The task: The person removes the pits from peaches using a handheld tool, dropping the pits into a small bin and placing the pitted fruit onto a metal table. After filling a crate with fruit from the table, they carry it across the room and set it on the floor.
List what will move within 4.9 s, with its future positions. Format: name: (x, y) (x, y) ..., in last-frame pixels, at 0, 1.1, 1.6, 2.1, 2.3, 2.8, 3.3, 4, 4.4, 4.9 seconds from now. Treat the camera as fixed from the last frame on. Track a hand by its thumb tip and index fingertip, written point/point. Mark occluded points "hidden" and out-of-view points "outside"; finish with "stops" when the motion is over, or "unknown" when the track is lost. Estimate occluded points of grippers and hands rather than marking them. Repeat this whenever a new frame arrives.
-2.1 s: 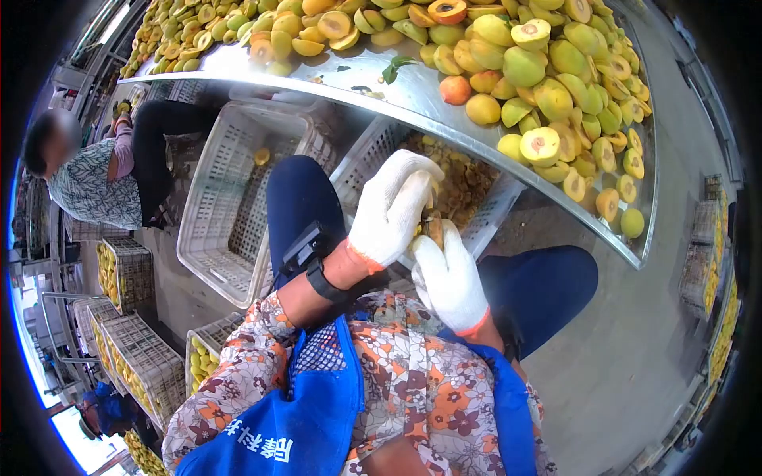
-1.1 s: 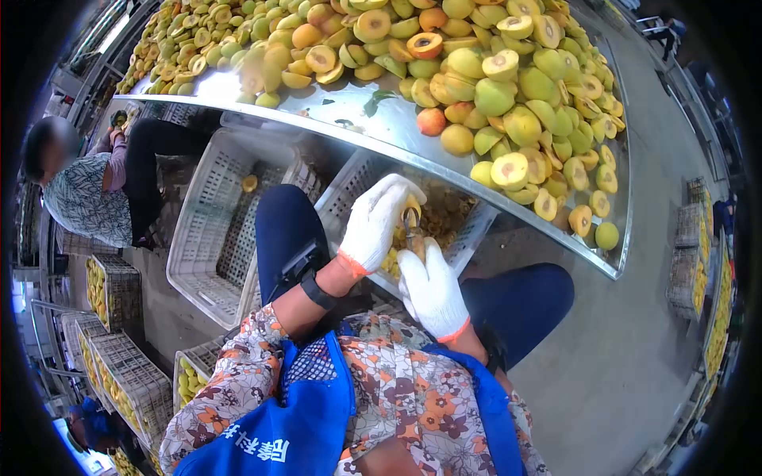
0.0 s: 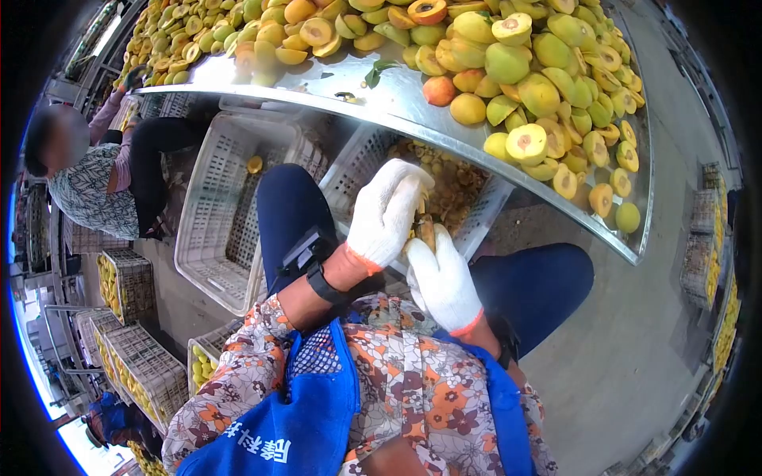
wooden-handled pitting tool: (425, 228) (419, 242) (393, 247) (419, 244) (425, 249) (433, 227) (444, 210) (433, 231) (429, 237) (431, 230)
yellow peach half: (421, 200) (428, 211) (400, 224) hidden hidden hidden hidden hidden hidden hidden
pale yellow peach half: (526, 143) (526, 143) (526, 143) (526, 143) (534, 148) (461, 108) (423, 166) (419, 195) (422, 200) (434, 204)
left hand: (411, 178)/(429, 186) (424, 190)/(429, 199) (400, 208)/(416, 214) (388, 107)/(388, 73) (530, 162)/(551, 128) (471, 120)/(463, 93) (399, 149)/(426, 135) (399, 176)/(424, 175) (412, 186)/(418, 189) (430, 181)/(446, 189)
right hand: (413, 260)/(406, 244) (424, 251)/(417, 266) (412, 251)/(393, 280) (410, 259)/(417, 261) (417, 258)/(422, 259) (428, 259)/(423, 244) (428, 233)/(441, 213) (422, 256)/(416, 241) (422, 265)/(416, 250) (418, 253)/(424, 247)

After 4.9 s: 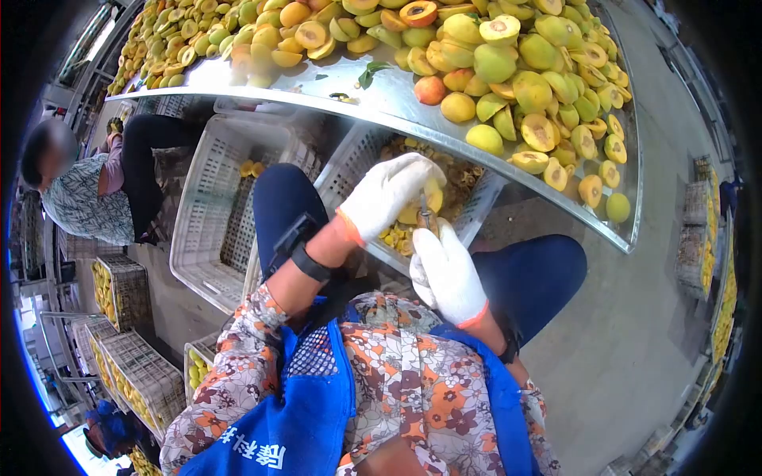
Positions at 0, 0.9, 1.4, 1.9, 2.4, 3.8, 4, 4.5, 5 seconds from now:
wooden-handled pitting tool: (426, 220) (415, 234) (413, 224) (410, 208) (406, 207) (418, 209) (421, 210) (433, 206) (427, 200)
orange-yellow peach half: hidden hidden hidden hidden hidden hidden hidden (391, 55) (393, 170)
left hand: (424, 173)/(440, 181) (419, 183)/(418, 186) (414, 186)/(427, 188) (415, 172)/(433, 176) (407, 167)/(426, 174) (301, 88)/(291, 66) (457, 38)/(455, 4) (404, 60)/(390, 46) (368, 135)/(398, 140)
right hand: (414, 243)/(420, 237) (423, 235)/(420, 251) (425, 229)/(408, 245) (424, 215)/(409, 229) (419, 215)/(405, 233) (422, 223)/(417, 236) (422, 221)/(419, 235) (427, 219)/(427, 228) (416, 229)/(415, 220)

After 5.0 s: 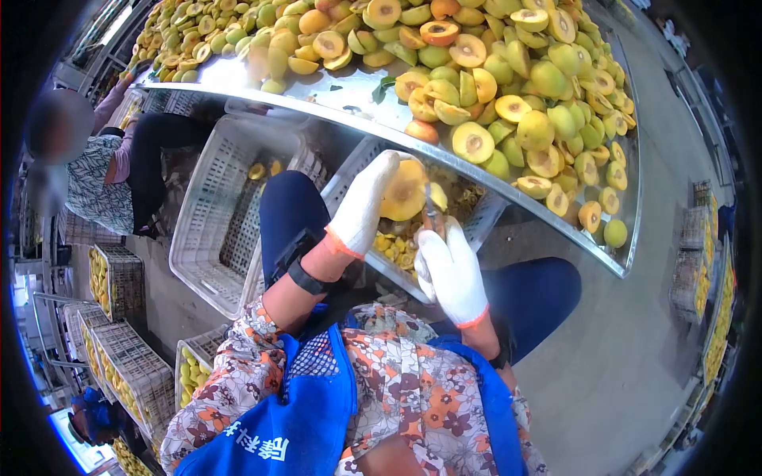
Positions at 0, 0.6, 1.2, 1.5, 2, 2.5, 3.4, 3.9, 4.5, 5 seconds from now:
wooden-handled pitting tool: (433, 220) (420, 236) (423, 234) (426, 232) (418, 223) (427, 237) (424, 222) (417, 231) (425, 236) (426, 236)
orange-yellow peach half: (404, 189) (414, 203) (420, 207) (427, 207) (422, 195) hidden hidden hidden hidden hidden
golden peach half: hidden hidden hidden hidden hidden hidden (405, 183) (403, 198) (422, 204) (434, 213)
left hand: (382, 153)/(410, 160) (403, 188)/(413, 192) (417, 191)/(431, 188) (421, 192)/(432, 192) (404, 174)/(420, 167) (281, 128)/(262, 117) (397, 185)/(415, 159) (396, 184)/(414, 178) (419, 191)/(432, 193) (425, 196)/(438, 194)
right hand: (421, 247)/(420, 238) (404, 271)/(401, 250) (423, 247)/(415, 247) (428, 246)/(420, 260) (432, 231)/(409, 248) (428, 251)/(422, 262) (411, 255)/(408, 235) (409, 258)/(402, 238) (423, 251)/(413, 255) (436, 249)/(423, 269)

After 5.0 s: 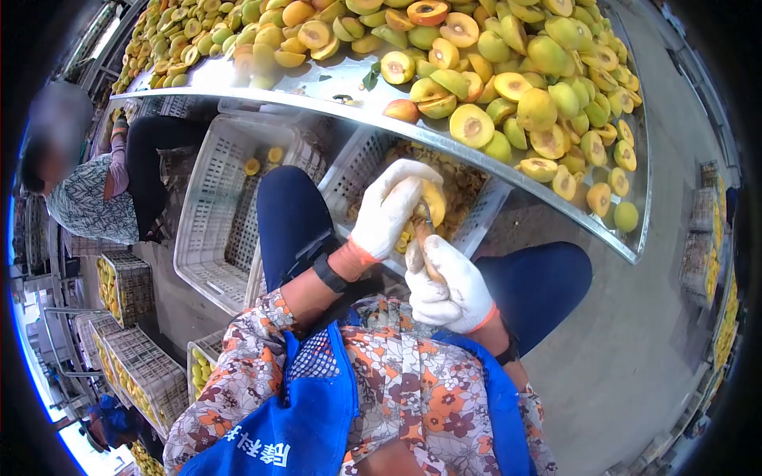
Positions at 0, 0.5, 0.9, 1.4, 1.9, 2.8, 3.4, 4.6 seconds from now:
wooden-handled pitting tool: (423, 228) (424, 218) (425, 217) (416, 220) (395, 225) (438, 208) (417, 225) (431, 239)
golden peach half: (431, 202) (435, 197) (436, 194) (425, 197) (378, 171) hidden hidden hidden
yellow-green peach half: (398, 68) (398, 68) (398, 68) (398, 68) (398, 68) (389, 106) (396, 196) (435, 207)
left hand: (419, 185)/(435, 182) (437, 174)/(443, 190) (428, 165)/(437, 177) (416, 166)/(433, 182) (344, 143)/(382, 152) (400, 116)/(385, 94) (388, 166)/(415, 176) (432, 187)/(439, 190)
right hand: (434, 242)/(420, 263) (436, 229)/(422, 249) (437, 224)/(421, 244) (432, 226)/(416, 246) (417, 234)/(400, 259) (426, 227)/(423, 227) (408, 256)/(400, 232) (435, 251)/(426, 267)

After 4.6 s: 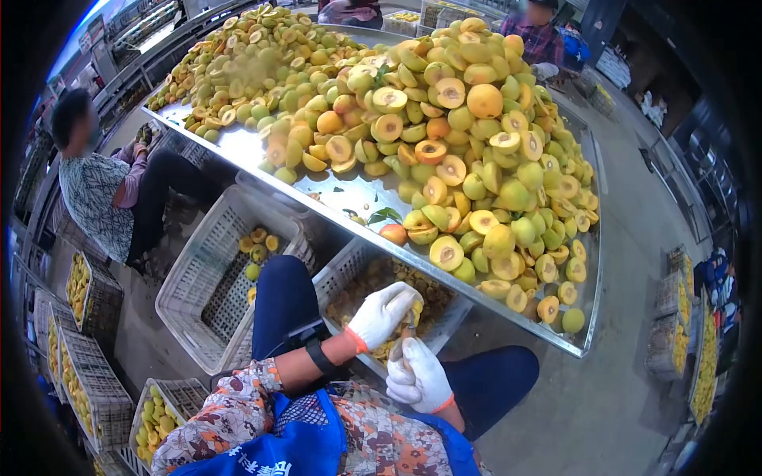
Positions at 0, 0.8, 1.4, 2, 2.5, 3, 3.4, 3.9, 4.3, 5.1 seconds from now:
wooden-handled pitting tool: (406, 334) (394, 324) (395, 327) (412, 327) (412, 315) (409, 326) (414, 327) (408, 333) stops
yellow-green peach half: (412, 312) (403, 302) (316, 247) hidden hidden hidden hidden hidden hidden hidden
greenish-yellow peach half: (419, 223) (419, 223) (419, 223) (415, 213) (402, 290) (411, 296) (419, 305) (416, 312) (417, 311) (273, 243)
left hand: (411, 297)/(415, 300) (398, 284)/(411, 291) (309, 225)/(323, 230) (417, 226)/(412, 204) (397, 282)/(408, 266) (405, 286)/(412, 285) (413, 294)/(421, 294) (409, 299)/(421, 297) (419, 294)/(428, 305) (285, 233)/(280, 223)
right hand: (408, 343)/(400, 354) (401, 331)/(389, 345) (401, 339)/(389, 355) (404, 338)/(404, 344) (400, 325)/(403, 317) (397, 346)/(395, 335) (410, 337)/(402, 339) (412, 340)/(403, 354) (413, 332)/(401, 344) (409, 337)/(402, 348)

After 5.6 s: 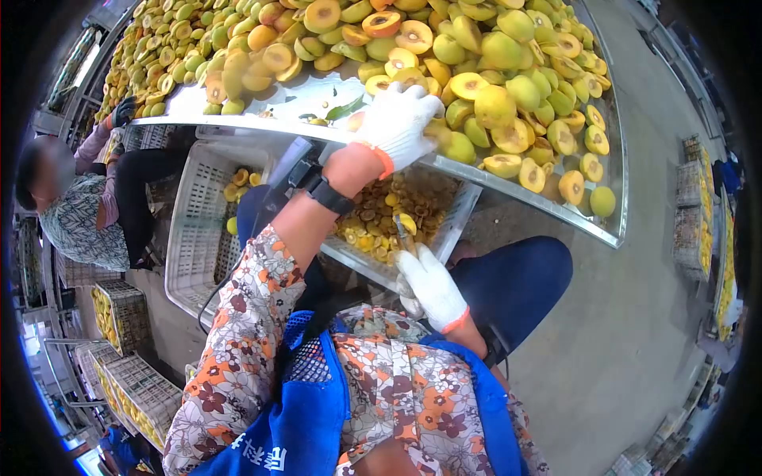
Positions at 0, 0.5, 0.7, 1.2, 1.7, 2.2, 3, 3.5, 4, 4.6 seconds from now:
wooden-handled pitting tool: (405, 243) (410, 225) (400, 226) (390, 236) (398, 239) (407, 236) (402, 238) (396, 241) (393, 241) (403, 236)
large yellow peach half: (436, 133) (375, 175) (363, 189) (376, 204) (386, 204) (397, 210) (388, 210) (388, 212) (388, 210) (386, 202)
left hand: (428, 140)/(435, 112) (372, 164)/(377, 145) (352, 165)/(366, 161) (346, 166)/(374, 178) (366, 180)/(382, 185) (385, 187)/(393, 192) (359, 175)/(387, 188) (375, 180)/(386, 196) (378, 179)/(385, 200) (367, 183)/(388, 169)
right hand: (400, 255)/(401, 263) (404, 241)/(402, 246) (395, 245)/(389, 243) (386, 264)/(376, 247) (392, 267)/(384, 247) (398, 271)/(392, 247) (395, 266)/(386, 248) (392, 270)/(384, 252) (388, 271)/(380, 252) (395, 267)/(387, 246)

